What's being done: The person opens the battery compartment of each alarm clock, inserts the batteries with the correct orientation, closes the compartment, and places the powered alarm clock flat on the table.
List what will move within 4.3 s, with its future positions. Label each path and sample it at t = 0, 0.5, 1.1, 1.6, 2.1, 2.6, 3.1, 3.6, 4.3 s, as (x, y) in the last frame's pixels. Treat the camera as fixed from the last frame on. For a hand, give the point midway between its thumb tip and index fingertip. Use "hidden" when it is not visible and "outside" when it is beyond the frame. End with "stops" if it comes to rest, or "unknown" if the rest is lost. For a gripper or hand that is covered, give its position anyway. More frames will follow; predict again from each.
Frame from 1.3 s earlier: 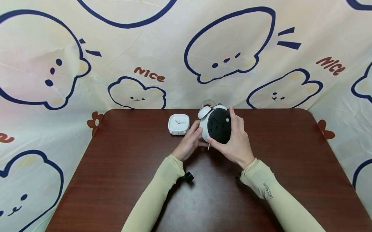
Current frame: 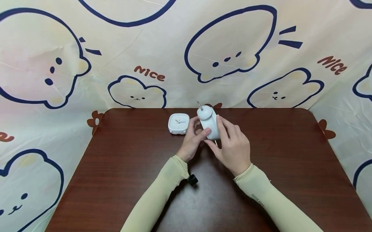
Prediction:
white twin-bell alarm clock: (209, 124) (213, 121) (218, 120) stops
right hand: (207, 129) (216, 124) (225, 121) (226, 121) (226, 119) (227, 120) (227, 120) (226, 120) (226, 116)

